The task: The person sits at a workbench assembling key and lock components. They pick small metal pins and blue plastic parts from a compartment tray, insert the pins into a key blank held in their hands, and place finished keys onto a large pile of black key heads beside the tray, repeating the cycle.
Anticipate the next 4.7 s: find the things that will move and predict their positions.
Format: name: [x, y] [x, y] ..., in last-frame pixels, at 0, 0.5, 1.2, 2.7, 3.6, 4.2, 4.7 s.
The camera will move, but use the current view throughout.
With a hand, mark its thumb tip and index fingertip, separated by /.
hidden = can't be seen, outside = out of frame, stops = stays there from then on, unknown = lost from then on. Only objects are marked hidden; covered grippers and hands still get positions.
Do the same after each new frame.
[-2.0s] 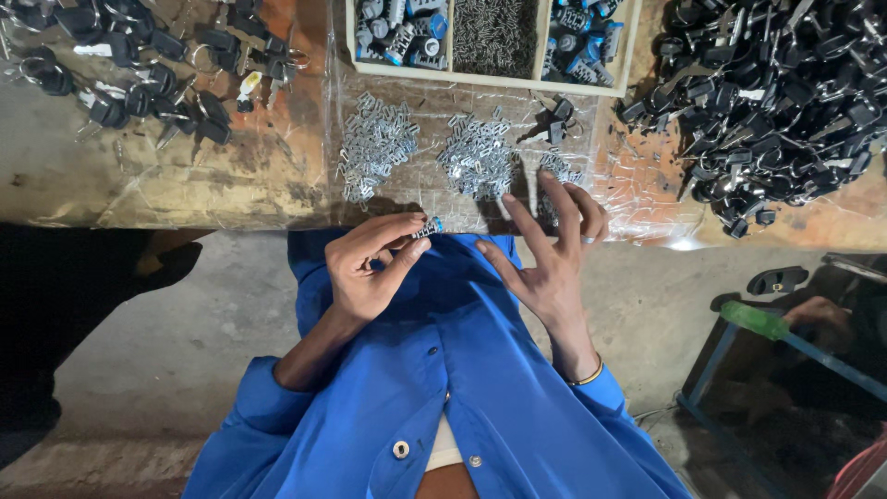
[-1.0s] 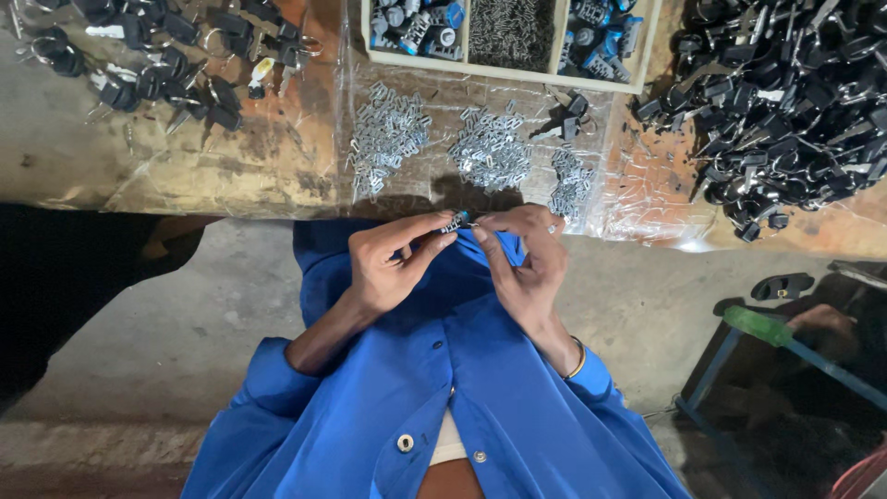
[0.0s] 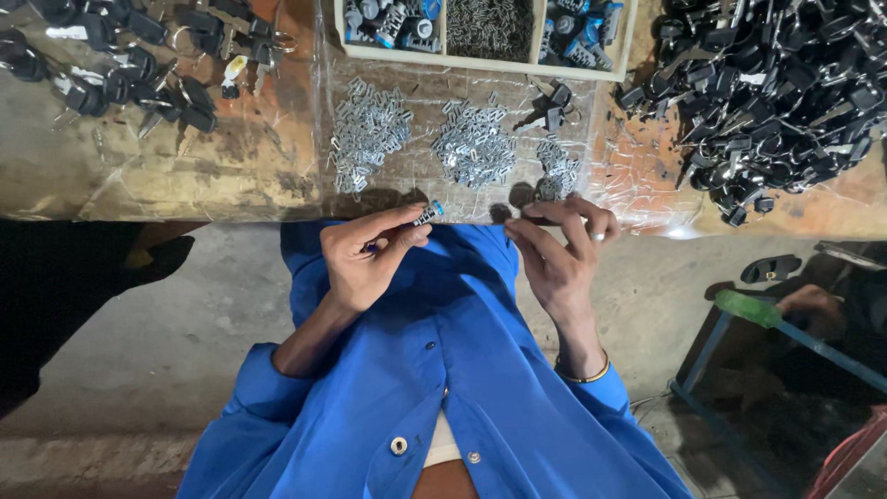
blue-capped metal lock cylinder: [428, 213] [430, 212] [434, 211] [339, 207] [426, 210] stops
left hand: [420, 231]/[416, 208] [423, 228]/[417, 204] [428, 229]/[422, 208] [336, 224]/[322, 206] [410, 231]/[414, 215] [413, 235]/[408, 213] [418, 228]/[415, 206]
right hand: [503, 231]/[512, 220] [499, 232]/[501, 225] [445, 221]/[467, 215] [389, 233]/[378, 205] [432, 236]/[443, 224] [506, 225]/[514, 223] [442, 225]/[442, 215]

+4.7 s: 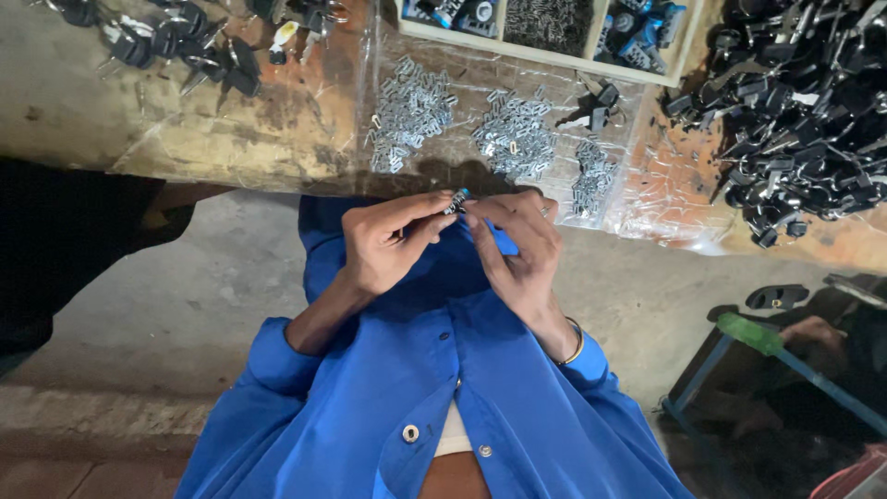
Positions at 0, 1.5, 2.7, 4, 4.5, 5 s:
black-headed key set: [593, 107] [593, 107] [536, 200] hidden hidden hidden
black-headed key set: hidden hidden hidden hidden [726, 144] [596, 124]
left hand: [444, 218]/[445, 195] [442, 214]/[443, 196] [454, 209]/[454, 192] [502, 190]/[510, 161] [578, 12]/[584, 10] outside
right hand: [471, 217]/[473, 207] [461, 218]/[469, 201] [517, 211]/[523, 188] [674, 113]/[693, 94] [705, 140]/[729, 124] [602, 132]/[620, 116]

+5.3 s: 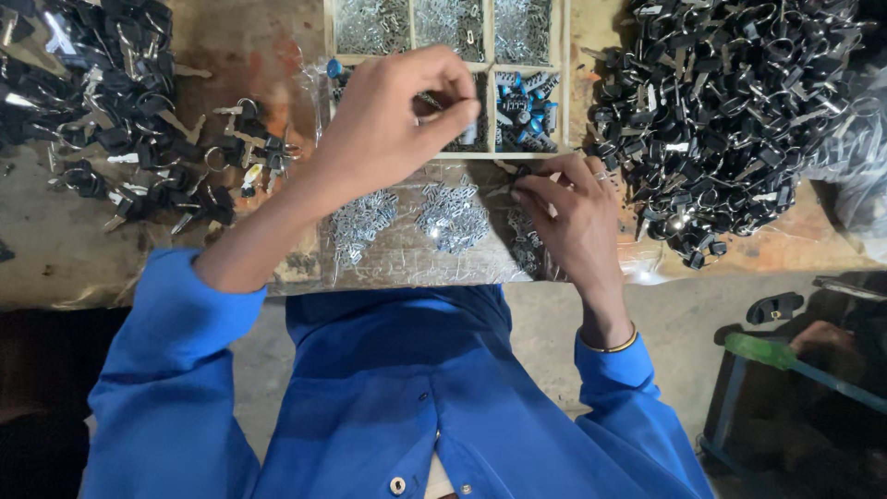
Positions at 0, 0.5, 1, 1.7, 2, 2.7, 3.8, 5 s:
blue-capped metal lock cylinder: [468, 128] [431, 111] [436, 107] [440, 111] [440, 115] stops
left hand: [475, 106]/[468, 97] [444, 121]/[437, 83] [435, 122]/[432, 93] [438, 129]/[433, 99] [438, 130]/[433, 104] [439, 131]/[436, 110] stops
right hand: [520, 195]/[525, 182] [475, 126]/[480, 109] [468, 106]/[471, 87] [461, 113]/[458, 99] [459, 115]/[449, 98] [461, 114]/[456, 99] [457, 121]/[452, 106] [466, 119]/[458, 100]

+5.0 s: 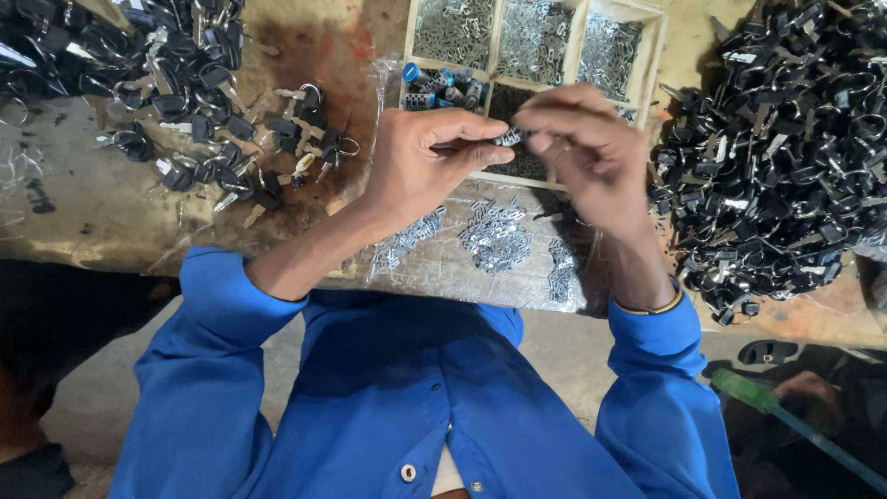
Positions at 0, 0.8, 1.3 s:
right hand: [530, 141]/[527, 122] [536, 121]/[547, 110] [525, 139]/[527, 127]

